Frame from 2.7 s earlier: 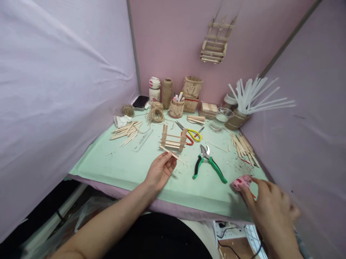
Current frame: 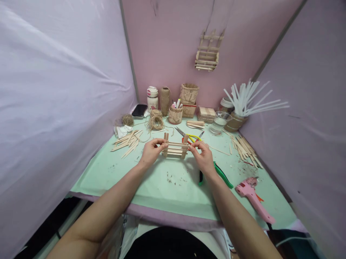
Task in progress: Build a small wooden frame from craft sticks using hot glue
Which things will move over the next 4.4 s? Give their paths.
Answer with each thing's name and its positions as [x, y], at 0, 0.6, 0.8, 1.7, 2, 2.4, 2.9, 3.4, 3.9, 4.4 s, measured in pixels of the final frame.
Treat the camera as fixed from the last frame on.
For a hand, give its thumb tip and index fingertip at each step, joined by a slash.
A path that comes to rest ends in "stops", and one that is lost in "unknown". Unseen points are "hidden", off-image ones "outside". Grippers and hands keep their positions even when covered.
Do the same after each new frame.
small craft stick frame: [176, 147] [175, 148] [175, 148] [175, 147] [175, 147] [175, 147] [174, 148] [173, 157] [171, 156] [172, 147]
left hand: [168, 144]/[167, 143] [167, 144]/[167, 143] [167, 144]/[167, 143] [169, 146]/[168, 142] [169, 145]/[168, 145] [169, 145]/[167, 144] [166, 145]/[165, 146] [169, 143]/[168, 143] [168, 135]/[170, 131] [155, 138]/[155, 139]
right hand: [190, 146]/[191, 149] [184, 146]/[189, 139] [184, 145]/[188, 138] [184, 146]/[189, 139] [185, 145]/[188, 139] [184, 144]/[188, 140] [194, 141]/[196, 139] [189, 142]/[186, 138] [183, 148]/[184, 149] [183, 147]/[183, 148]

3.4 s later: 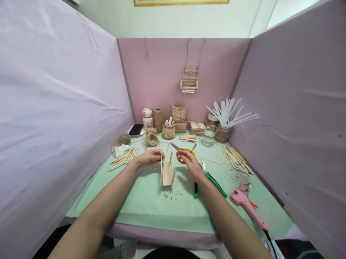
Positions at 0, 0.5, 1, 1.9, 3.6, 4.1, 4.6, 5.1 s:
small craft stick frame: [168, 171] [166, 170] [167, 162] stops
wooden craft stick: hidden hidden hidden hidden hidden [188, 176] [179, 191] [180, 190]
left hand: [163, 158]/[163, 158] [162, 150]/[164, 147] [151, 154]/[151, 156] [160, 166]/[159, 168] [159, 165]/[158, 163] [162, 179]/[163, 171] [168, 189]/[173, 185] [166, 186]/[169, 185]
right hand: [181, 155]/[178, 152] [176, 161]/[178, 163] [177, 161]/[177, 162] [222, 149]/[221, 152] [225, 148]/[227, 146] [195, 179]/[193, 182] [185, 193]/[182, 195] [197, 193]/[193, 186]

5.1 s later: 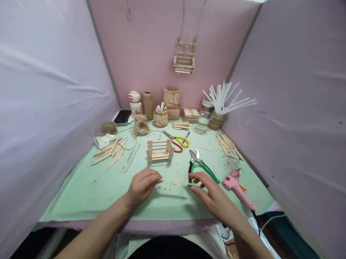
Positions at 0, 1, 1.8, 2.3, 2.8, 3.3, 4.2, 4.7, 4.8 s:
pink hot glue gun: [236, 186] [234, 182] [192, 181] [189, 182] [187, 182] [188, 181] [192, 180] [172, 187] [170, 188]
wooden craft stick: [174, 183] [164, 165] [161, 178] [161, 180] [161, 180] [161, 180] [162, 180] [155, 183] [153, 183]
left hand: [159, 179]/[162, 179] [150, 167]/[151, 169] [149, 182]/[152, 182] [149, 182]/[152, 180] [149, 183]/[152, 181] [149, 182]/[152, 181] [149, 182]/[152, 177] [151, 183]/[150, 167] [151, 183]/[150, 167]
right hand: [193, 184]/[188, 177] [231, 182]/[240, 190] [196, 184]/[193, 193] [193, 184]/[191, 193] [191, 183]/[191, 196] [191, 183]/[192, 196] [195, 183]/[192, 189] [177, 191]/[171, 190] [174, 192]/[168, 191]

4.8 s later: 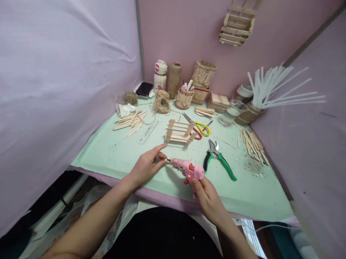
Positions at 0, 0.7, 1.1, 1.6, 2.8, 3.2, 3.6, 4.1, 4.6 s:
pink hot glue gun: [190, 171] [190, 172] [192, 173] [193, 172] [259, 187] stops
wooden craft stick: [168, 161] [166, 161] [167, 161] [170, 162] [178, 160] [177, 159] [179, 142] [180, 137] [180, 137]
left hand: [166, 160]/[167, 145] [165, 161]/[167, 146] [165, 161]/[167, 146] [165, 161]/[167, 147] [164, 157]/[164, 144] [163, 156]/[163, 145] [163, 140]/[162, 131] [164, 134]/[163, 123] [164, 136]/[163, 123]
right hand: [192, 175]/[182, 172] [191, 177]/[182, 171] [193, 177]/[183, 171] [195, 178]/[187, 176] [195, 160]/[193, 162] [192, 158]/[191, 162] [195, 143]/[195, 145] [196, 139]/[195, 141] [196, 138]/[195, 141]

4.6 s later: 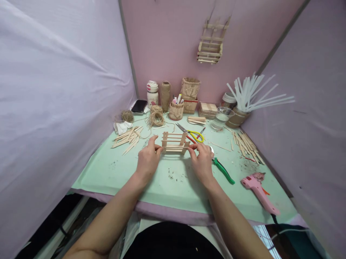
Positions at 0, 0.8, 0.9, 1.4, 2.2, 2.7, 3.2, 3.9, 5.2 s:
left hand: [160, 148]/[158, 137] [161, 146]/[163, 142] [161, 146]/[164, 143] [162, 146]/[165, 145] [162, 145]/[164, 146] stops

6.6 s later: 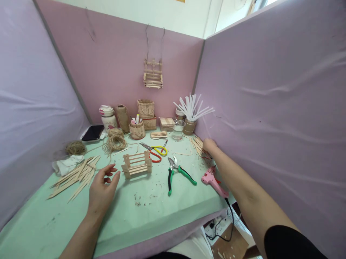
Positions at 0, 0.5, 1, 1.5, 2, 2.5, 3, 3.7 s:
pink hot glue gun: [212, 181] [212, 181] [212, 181] [212, 181] [212, 181] [211, 174] [188, 196] [183, 197]
wooden craft stick: hidden [194, 138] [144, 202] [146, 201] [137, 198] [137, 198] [136, 200] [139, 202]
left hand: [119, 172]/[115, 165] [110, 177]/[108, 172] [146, 200]/[147, 198] [143, 199]/[144, 200] [134, 197]/[133, 196] [135, 198]/[135, 196] [137, 200]/[136, 198] [141, 203]/[140, 200]
right hand: [197, 138]/[199, 135] [199, 142]/[199, 147] [163, 202]/[157, 204] [169, 207]/[167, 197] [208, 185]/[215, 180] [210, 182]/[211, 182] [189, 201]/[184, 211] [186, 203]/[184, 214]

